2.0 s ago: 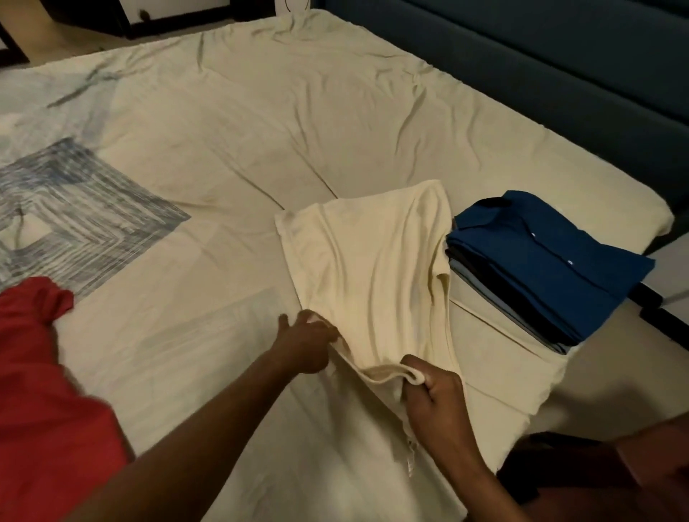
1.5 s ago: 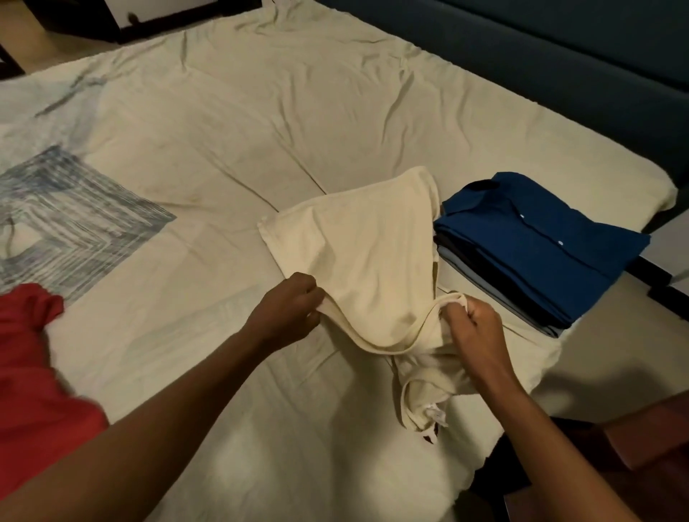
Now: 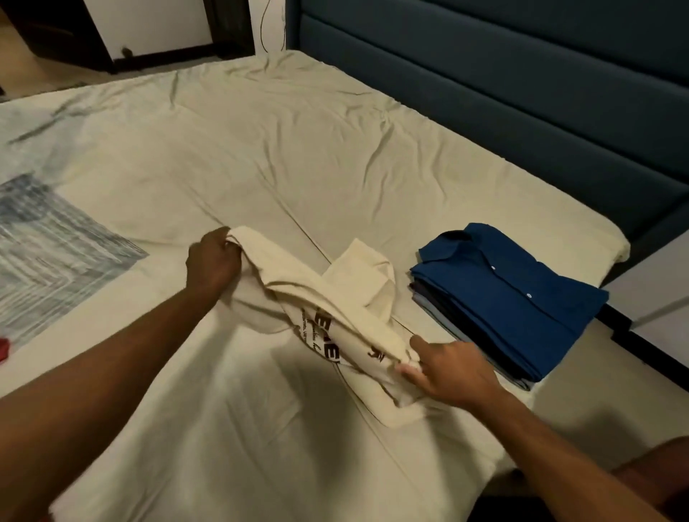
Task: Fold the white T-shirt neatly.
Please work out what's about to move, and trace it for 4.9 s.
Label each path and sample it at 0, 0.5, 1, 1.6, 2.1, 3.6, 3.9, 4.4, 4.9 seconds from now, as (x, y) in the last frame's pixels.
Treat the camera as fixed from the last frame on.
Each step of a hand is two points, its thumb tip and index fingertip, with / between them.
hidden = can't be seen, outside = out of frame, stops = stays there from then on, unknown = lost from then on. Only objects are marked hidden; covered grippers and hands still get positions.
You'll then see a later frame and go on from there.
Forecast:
white sleeveless T-shirt: (328, 312) (262, 158) (299, 342) (298, 346) (291, 336) (310, 322) (317, 322) stops
left hand: (231, 242)/(238, 244) (76, 83)/(97, 89) (175, 473)/(204, 425) (146, 477)/(157, 437) (118, 387)/(125, 385) (338, 410)/(334, 381) (350, 403)/(336, 370) (352, 391)/(323, 357) (333, 389)/(323, 357)
right hand: (401, 371)/(411, 344) (413, 186)/(443, 185) (448, 433)/(437, 411) (333, 467)/(331, 425) (300, 382)/(303, 378) (412, 418)/(407, 403) (445, 392)/(443, 378) (448, 383)/(457, 371) (351, 403)/(340, 388)

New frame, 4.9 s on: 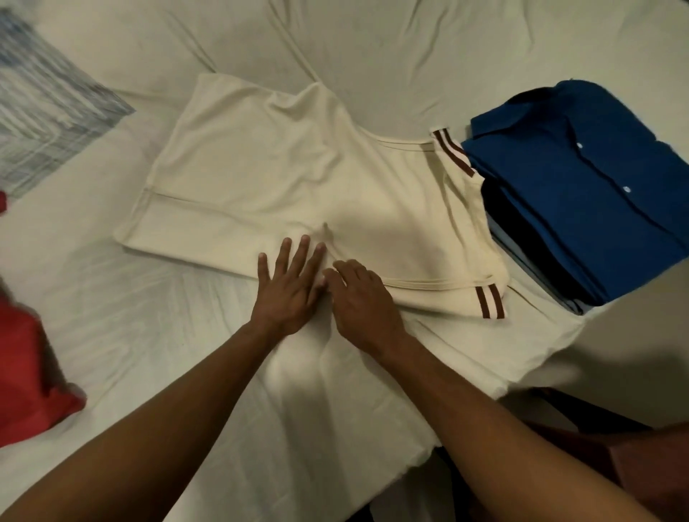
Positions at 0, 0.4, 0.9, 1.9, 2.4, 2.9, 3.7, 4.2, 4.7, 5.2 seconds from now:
white sleeveless T-shirt: (318, 199) (316, 202) (309, 201) (316, 200) (312, 203) (311, 197) (323, 223) (320, 222) (312, 222) (327, 217)
left hand: (323, 279)/(319, 243) (246, 268)/(245, 234) (171, 236)/(161, 209) (268, 142)/(270, 119) (228, 90)/(234, 72) (188, 94)/(186, 84) (165, 180)/(167, 171) (205, 181)/(205, 169) (308, 189)/(309, 176) (371, 159)/(369, 149)
right hand: (342, 297)/(334, 280) (280, 270)/(274, 249) (258, 258)/(264, 227) (312, 102)/(323, 91) (325, 94)/(337, 94) (336, 112)/(332, 107) (342, 197)/(326, 187) (329, 200)/(331, 195) (410, 151)/(410, 131) (482, 133)/(472, 126)

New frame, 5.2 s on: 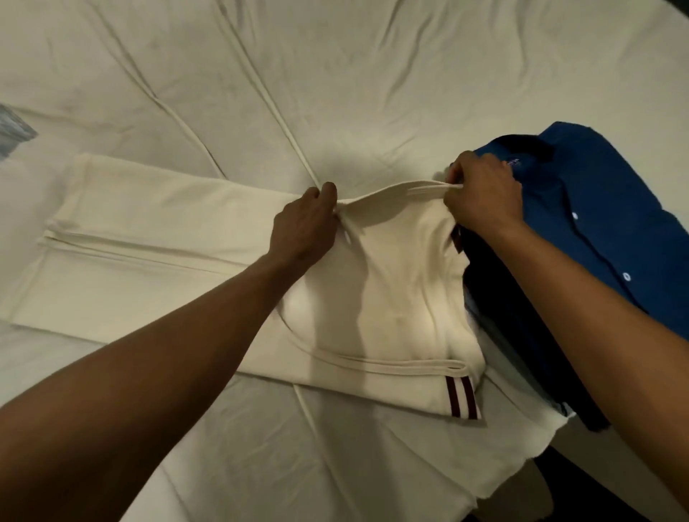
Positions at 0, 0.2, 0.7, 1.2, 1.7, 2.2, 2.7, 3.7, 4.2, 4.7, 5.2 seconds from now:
white sleeveless T-shirt: (274, 285) (274, 280) (278, 280) (273, 285) (271, 281) (268, 279) (266, 284) (265, 294) (288, 288) (261, 282) (242, 285)
left hand: (330, 213)/(328, 201) (327, 218)/(327, 208) (435, 297)/(438, 259) (367, 245)/(358, 222) (353, 218)/(359, 205) (340, 253)/(352, 240) (309, 265)/(328, 240) (247, 256)/(243, 245) (154, 251)/(121, 232) (54, 254)/(45, 236) (39, 253)/(41, 241)
right hand: (462, 191)/(451, 179) (453, 209)/(464, 179) (483, 203)/(472, 201) (508, 219)/(483, 213) (455, 225)/(467, 201) (506, 239)/(475, 225) (508, 251)/(473, 245) (365, 269)/(361, 258) (226, 265)/(221, 229) (126, 268)/(132, 234) (116, 282)/(122, 250)

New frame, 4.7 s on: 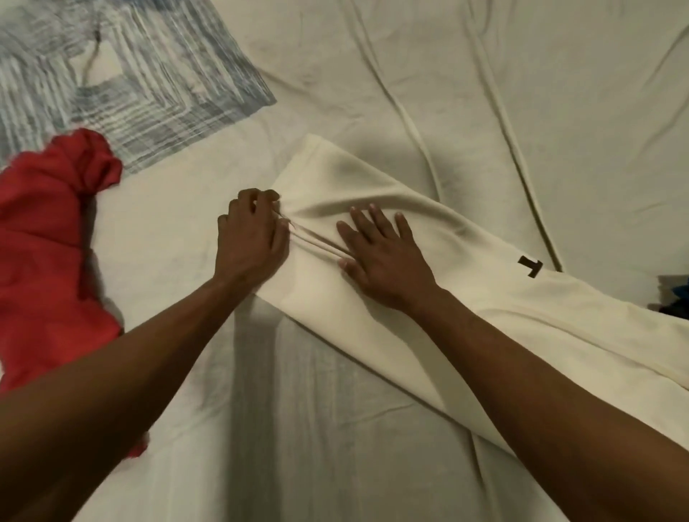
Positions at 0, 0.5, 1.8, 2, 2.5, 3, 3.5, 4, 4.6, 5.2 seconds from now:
white sleeveless T-shirt: (463, 312) (449, 311) (443, 308) (444, 312) (459, 315) (472, 318) (464, 321) (467, 315) (474, 325) (496, 324)
left hand: (279, 222)/(273, 202) (268, 218)/(270, 206) (266, 200)/(259, 202) (265, 202)/(260, 203) (265, 204)/(257, 195) (358, 271)/(349, 228) (467, 335)/(469, 278) (570, 390)/(569, 325) (583, 393)/(582, 346) outside
right hand: (343, 257)/(344, 222) (326, 265)/(329, 233) (403, 307)/(418, 300) (415, 318)/(436, 311) (451, 322)/(469, 324) (418, 319)/(434, 279) (537, 344)/(567, 304) (662, 388)/(686, 348) (681, 492)/outside (663, 509)/outside

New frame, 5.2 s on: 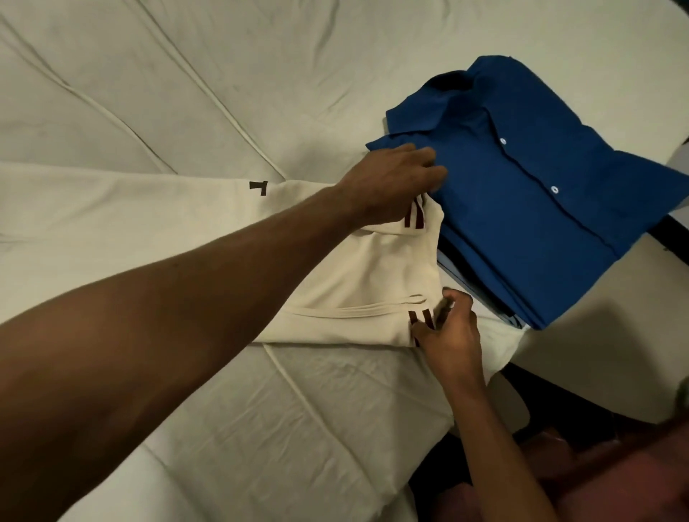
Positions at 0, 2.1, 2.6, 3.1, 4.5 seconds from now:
white sleeveless T-shirt: (226, 253) (105, 258) (115, 255) (103, 260) (359, 294)
left hand: (406, 177)/(431, 177) outside (50, 257)/(32, 220) outside (273, 188)/(257, 219)
right hand: (414, 322)/(440, 296) (4, 280)/(1, 248) (110, 252)/(128, 210) (166, 245)/(186, 236) (429, 338)/(451, 342)

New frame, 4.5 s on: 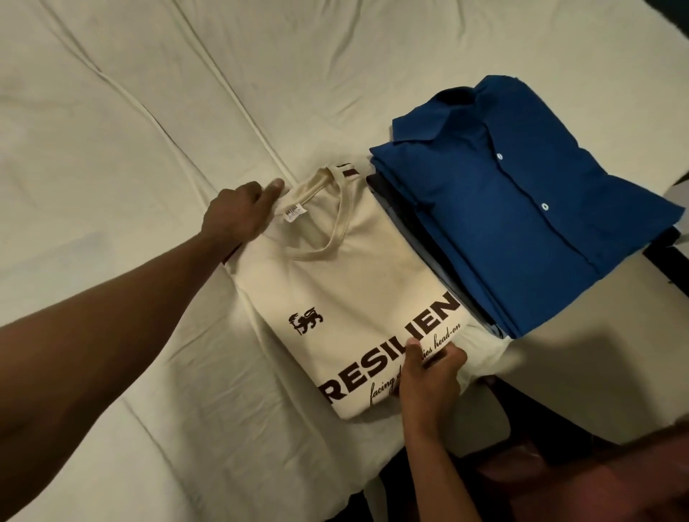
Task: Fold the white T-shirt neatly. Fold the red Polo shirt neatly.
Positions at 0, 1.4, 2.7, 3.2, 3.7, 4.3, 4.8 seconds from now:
white sleeveless T-shirt: (350, 291) (336, 300) stops
left hand: (278, 182)/(261, 210) outside outside outside outside outside outside
right hand: (413, 339)/(433, 344) outside/(27, 390) (60, 482)/(47, 503) outside (134, 411)/(129, 417) outside (136, 425)/(130, 452)

